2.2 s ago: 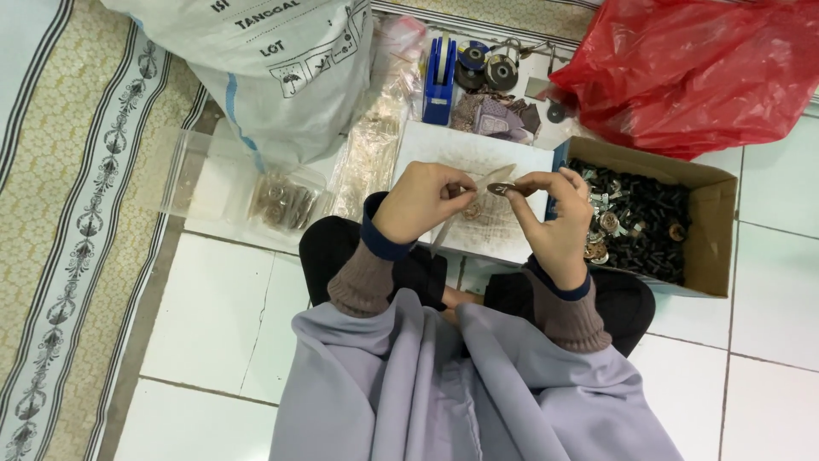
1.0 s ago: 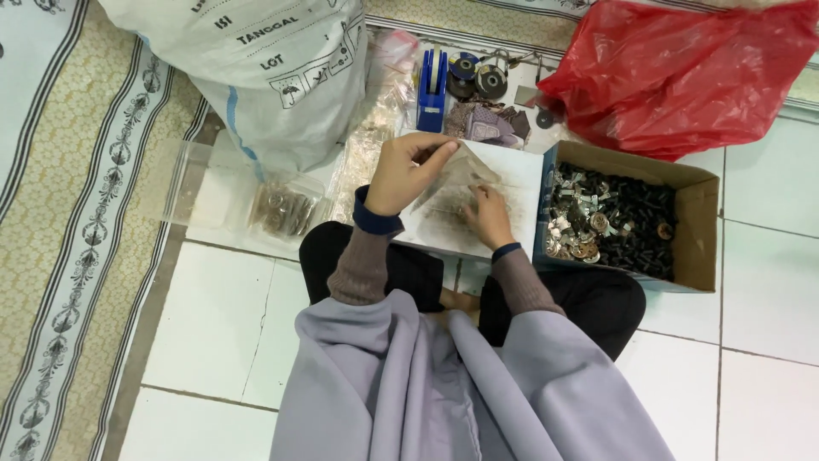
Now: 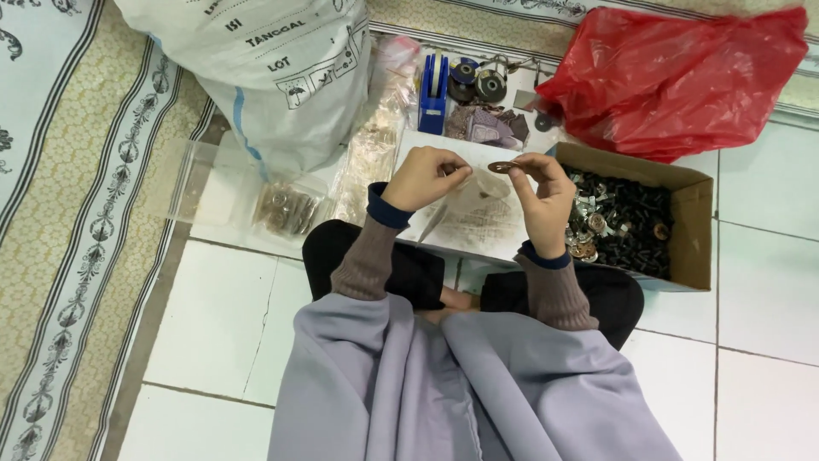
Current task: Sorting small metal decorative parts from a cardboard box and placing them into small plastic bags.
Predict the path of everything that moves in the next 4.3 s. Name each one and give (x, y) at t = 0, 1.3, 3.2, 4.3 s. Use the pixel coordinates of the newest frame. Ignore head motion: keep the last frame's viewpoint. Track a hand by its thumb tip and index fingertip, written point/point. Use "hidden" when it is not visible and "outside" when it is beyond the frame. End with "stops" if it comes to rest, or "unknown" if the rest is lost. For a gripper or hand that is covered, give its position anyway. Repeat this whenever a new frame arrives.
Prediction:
small clear plastic bag: (467, 205) (477, 199) (453, 193) (445, 160)
left hand: (470, 170)/(469, 169) (486, 164)/(491, 162) (464, 142)/(467, 130) (490, 216)/(491, 196)
right hand: (508, 167)/(513, 160) (507, 179)/(500, 159) (428, 222)/(429, 210) (507, 197)/(507, 187)

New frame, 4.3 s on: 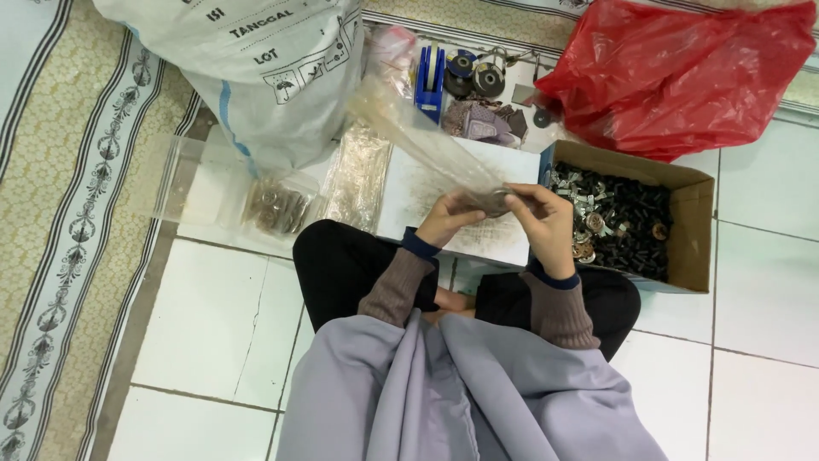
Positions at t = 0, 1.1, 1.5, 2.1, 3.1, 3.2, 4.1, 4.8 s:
small clear plastic bag: (442, 156) (480, 183) (502, 152) (486, 157) (486, 190) (480, 193) (481, 172) (463, 186)
left hand: (488, 214)/(489, 193) (484, 220)/(481, 195) (457, 179)/(474, 169) (466, 173)/(467, 167) (475, 180)/(478, 173) (473, 180)/(476, 172) (452, 207)/(453, 206) (440, 190)/(433, 170)
right hand: (505, 196)/(506, 186) (496, 200)/(497, 181) (497, 204)/(498, 192) (507, 202)/(497, 208) (511, 198)/(516, 172) (510, 191)/(510, 183) (493, 179)/(485, 176) (485, 185)/(502, 166)

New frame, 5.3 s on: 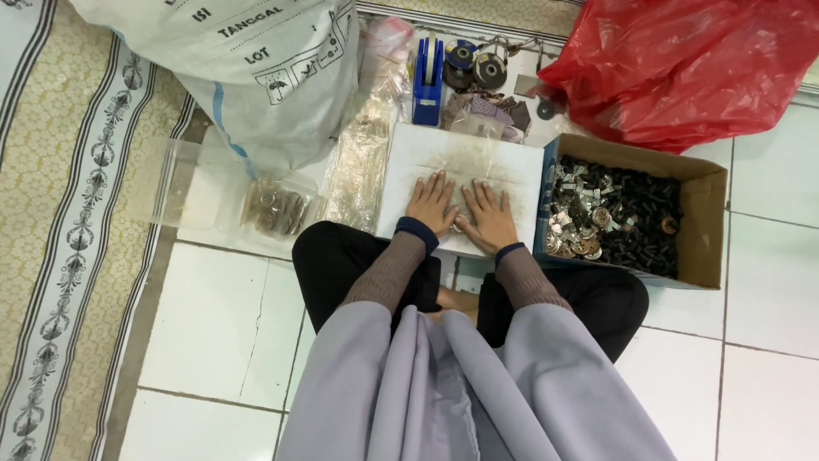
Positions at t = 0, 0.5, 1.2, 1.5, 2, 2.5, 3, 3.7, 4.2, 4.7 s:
small clear plastic bag: (465, 173) (466, 174) (464, 172) (463, 181) (460, 187) (458, 179) (458, 178) (458, 185) stops
left hand: (460, 208)/(454, 181) (459, 204)/(455, 181) (460, 194)/(460, 168) (456, 185)/(453, 158) (452, 136)/(445, 129) (461, 131)/(464, 116) (452, 122)/(458, 114) (452, 136)/(452, 126) (447, 139)/(450, 130) (459, 135)/(459, 130)
right hand: (453, 219)/(460, 188) (463, 224)/(470, 186) (455, 209)/(455, 181) (461, 194)/(475, 161) (478, 146)/(493, 136) (485, 127)/(490, 112) (483, 137)/(493, 127) (489, 138)/(487, 132) (489, 153)/(491, 143) (489, 146)/(497, 132)

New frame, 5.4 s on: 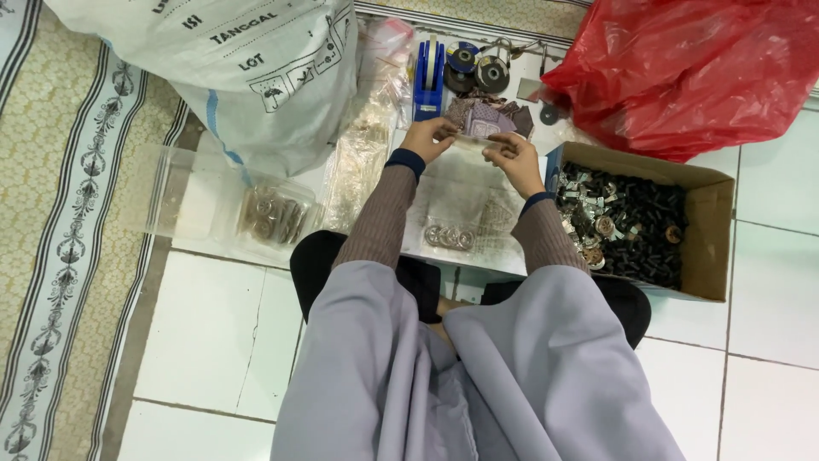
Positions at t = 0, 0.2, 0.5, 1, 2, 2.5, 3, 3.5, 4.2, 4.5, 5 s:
left hand: (455, 139)/(458, 127) (452, 143)/(454, 132) (446, 148)/(448, 146) (457, 154)/(451, 151) (455, 166)/(449, 163) (451, 161)/(449, 159) (458, 174)/(455, 159) (455, 173)/(451, 171) (452, 180)/(451, 176) (452, 183)/(449, 178) (448, 178)/(448, 169)
right hand: (485, 149)/(490, 134) (487, 152)/(492, 137) (491, 156)/(485, 154) (490, 158)/(490, 149) (488, 168)/(486, 160) (488, 171)/(486, 165) (487, 178)/(488, 168) (482, 186)/(482, 180) (481, 190)/(482, 184) (477, 188)/(480, 183) (478, 185)/(483, 177)

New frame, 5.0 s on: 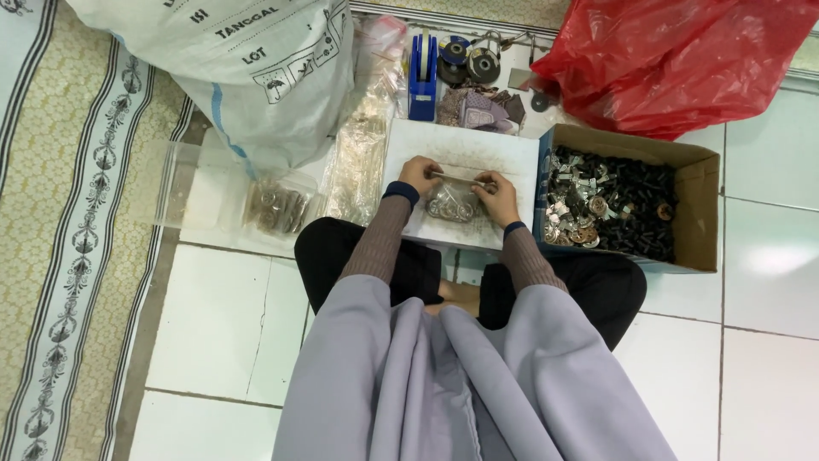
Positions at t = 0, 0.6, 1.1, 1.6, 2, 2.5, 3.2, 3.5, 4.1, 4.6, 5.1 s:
small clear plastic bag: (454, 199) (454, 202) (453, 201) (461, 202) (463, 202) (457, 203) (456, 199) (456, 200) (457, 200) (469, 167) (469, 172)
left hand: (442, 179)/(441, 170) (439, 180)/(441, 177) (425, 175)/(430, 174) (451, 182)/(452, 184) (458, 190)/(455, 182) (457, 194)/(455, 178) (453, 196)/(455, 175) (454, 196)/(454, 176) (452, 184)/(446, 176) (456, 142)/(459, 139) (467, 163)/(467, 145)
right hand: (471, 184)/(476, 176) (477, 190)/(475, 183) (482, 193)/(478, 191) (477, 195)/(474, 191) (469, 193)/(466, 181) (454, 204)/(463, 181) (453, 203)/(461, 180) (453, 203)/(462, 179) (469, 193)/(470, 183) (490, 155)/(489, 147) (499, 151)/(497, 135)

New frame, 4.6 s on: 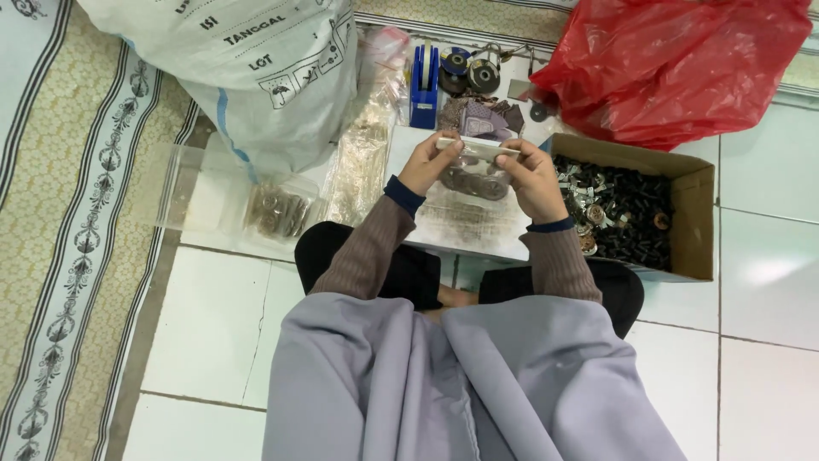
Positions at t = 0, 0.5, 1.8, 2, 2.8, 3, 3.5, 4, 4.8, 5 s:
small clear plastic bag: (476, 170) (477, 174) (419, 193) (430, 208) stops
left hand: (464, 146)/(466, 143) (475, 165)/(475, 149) (420, 179)/(418, 179) (419, 195)/(417, 193) (426, 206)/(428, 198) stops
right hand: (497, 159)/(496, 151) (506, 154)/(505, 139) (428, 163)/(425, 158) (439, 127)/(438, 127) (428, 101)/(432, 107) (427, 102)/(431, 107) (432, 110)/(437, 115) (422, 101)/(430, 105) (428, 114)/(440, 120) (429, 119)/(438, 124)

